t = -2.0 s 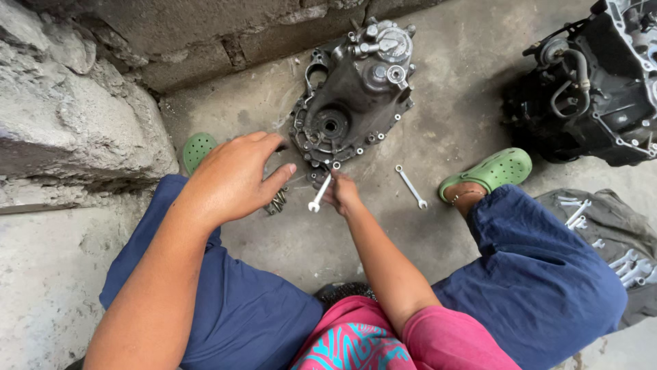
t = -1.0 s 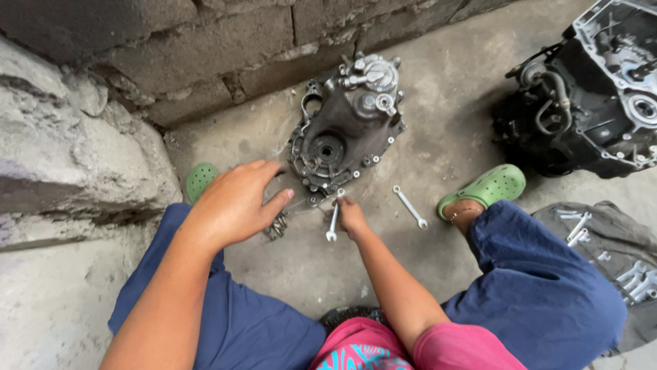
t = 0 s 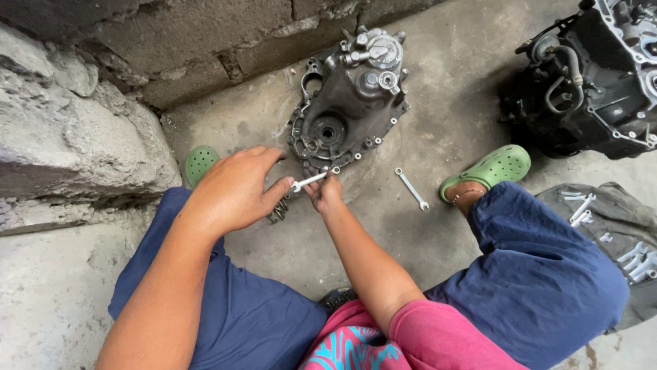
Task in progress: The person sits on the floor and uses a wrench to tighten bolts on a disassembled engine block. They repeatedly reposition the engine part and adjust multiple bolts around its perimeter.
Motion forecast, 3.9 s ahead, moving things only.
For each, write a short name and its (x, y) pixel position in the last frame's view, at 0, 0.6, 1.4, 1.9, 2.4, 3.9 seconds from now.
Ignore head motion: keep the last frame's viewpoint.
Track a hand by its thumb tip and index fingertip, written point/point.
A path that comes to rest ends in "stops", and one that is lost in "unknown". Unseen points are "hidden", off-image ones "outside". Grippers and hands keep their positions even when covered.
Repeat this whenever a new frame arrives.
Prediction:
silver combination wrench: (315, 178) (314, 174) (326, 193) (313, 173) (357, 167) (353, 171)
left hand: (288, 184)/(280, 159) (286, 185)/(277, 162) (289, 183)/(281, 156) (290, 182)/(283, 155) (291, 179)/(283, 152) (302, 175)/(290, 155)
right hand: (330, 164)/(315, 161) (327, 161)/(318, 158) (334, 171)/(328, 173) (330, 161)/(316, 156) (339, 168)/(344, 167) (346, 163)/(350, 168)

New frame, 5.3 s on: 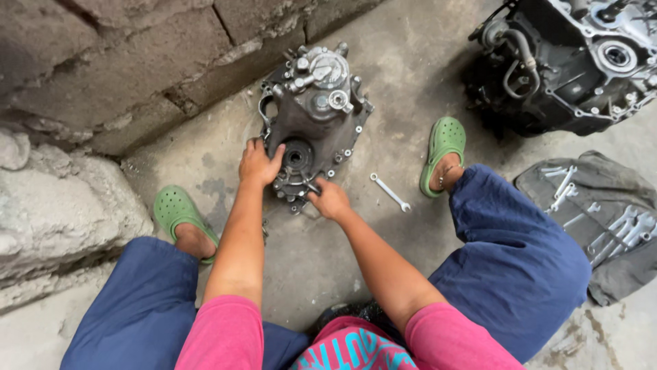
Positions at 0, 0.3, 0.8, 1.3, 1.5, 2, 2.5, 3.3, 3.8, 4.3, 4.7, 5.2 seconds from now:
silver combination wrench: (320, 192) (333, 192) (350, 216) (325, 206) (361, 199) (343, 216) (323, 202) (328, 205) (366, 176) (325, 200) (367, 171) (333, 203)
left hand: (287, 140)/(262, 135) (296, 149)/(266, 147) (284, 185)/(263, 162) (265, 249)/(255, 212) (261, 232)/(247, 190) (255, 225)/(242, 188) stops
right hand: (307, 193)/(314, 187) (324, 196)/(329, 190) (349, 193)/(346, 197) (336, 191)/(329, 191) (346, 192)/(349, 192) (343, 192)/(343, 195) (340, 188)/(329, 185) (339, 186)/(332, 187) (354, 170)/(356, 171) (339, 181)/(328, 183) (350, 177)/(354, 171) (339, 183)/(332, 184)

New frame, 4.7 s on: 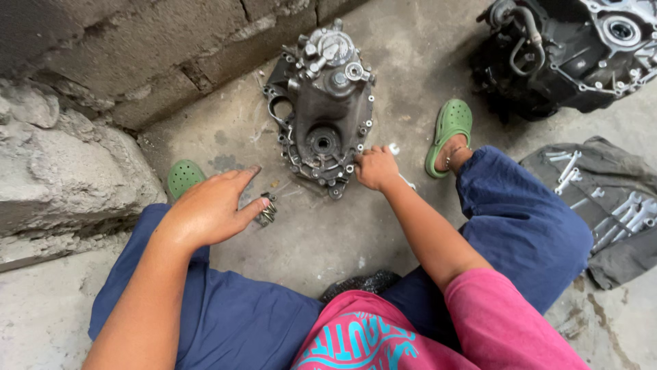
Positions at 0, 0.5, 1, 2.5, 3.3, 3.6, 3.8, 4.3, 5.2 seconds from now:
silver combination wrench: (373, 159) (338, 191) (370, 151) (334, 187) (342, 190) (332, 185) (344, 195) (348, 187) (372, 172)
right hand: (356, 164)/(360, 160) (345, 171)/(338, 172) (358, 164)/(359, 159) (343, 170)/(333, 171) (345, 166)/(336, 174) (344, 168)/(332, 169) (343, 171)/(337, 180) (351, 161)/(342, 172) (355, 171)/(368, 171)

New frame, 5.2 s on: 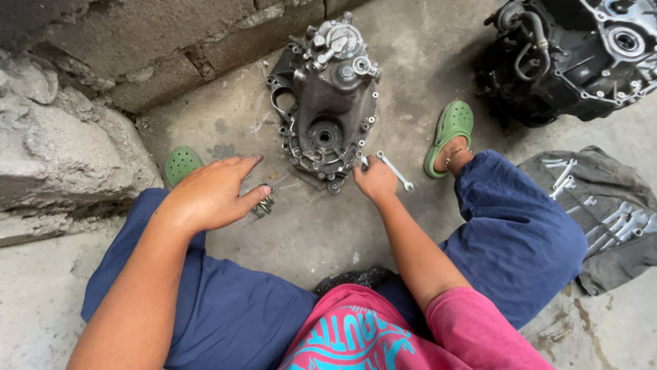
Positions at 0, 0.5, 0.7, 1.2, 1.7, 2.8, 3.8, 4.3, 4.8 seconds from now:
silver combination wrench: (371, 170) (366, 168) (364, 171) (362, 168) (364, 166) (294, 203) (314, 195) (338, 167) (305, 185)
right hand: (353, 167)/(366, 169) (351, 175)/(356, 158) (348, 170)/(358, 160) (347, 170)/(357, 164) (351, 168)/(359, 159) (284, 210)/(289, 199) (318, 175)/(311, 177) (326, 156)/(329, 156) (318, 169)/(306, 171)

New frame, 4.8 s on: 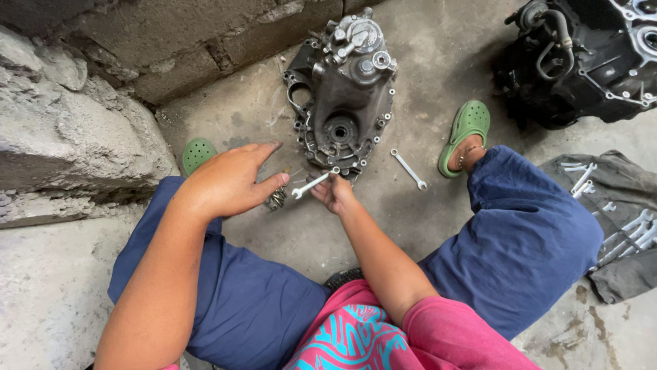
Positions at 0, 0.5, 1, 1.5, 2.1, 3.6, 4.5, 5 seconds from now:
silver combination wrench: (316, 182) (361, 161) (351, 178) (350, 179) (340, 199) (359, 165) (317, 180) (360, 177)
left hand: (285, 179)/(274, 142) (284, 178)/(275, 141) (283, 181)/(273, 145) (284, 183)/(273, 145) (284, 184)/(275, 148) (289, 185)/(281, 149) (287, 193)/(278, 156) (286, 195)/(277, 158)
right hand: (329, 166)/(318, 168) (345, 153)/(359, 153) (341, 176)/(346, 169) (336, 179)/(346, 167) (341, 176)/(336, 179) (342, 169)/(346, 167) (333, 168)/(316, 168) (348, 171)/(355, 170)

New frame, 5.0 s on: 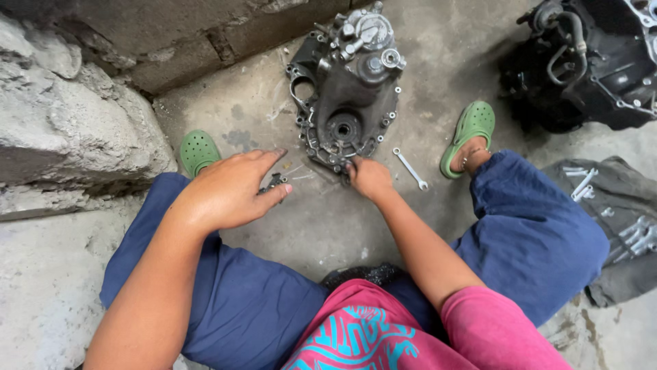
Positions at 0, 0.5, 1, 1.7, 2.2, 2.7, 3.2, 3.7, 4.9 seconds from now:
silver combination wrench: (359, 172) (316, 178) (356, 173) (314, 176) (360, 161) (349, 174) (349, 177) (348, 176) (317, 170)
right hand: (348, 166)/(354, 165) (330, 163)/(314, 165) (343, 165)/(351, 166) (327, 163)/(312, 166) (346, 154)/(356, 154) (333, 174)/(338, 163) (335, 177)/(348, 161) (331, 174)/(345, 166) (306, 183)/(314, 175)

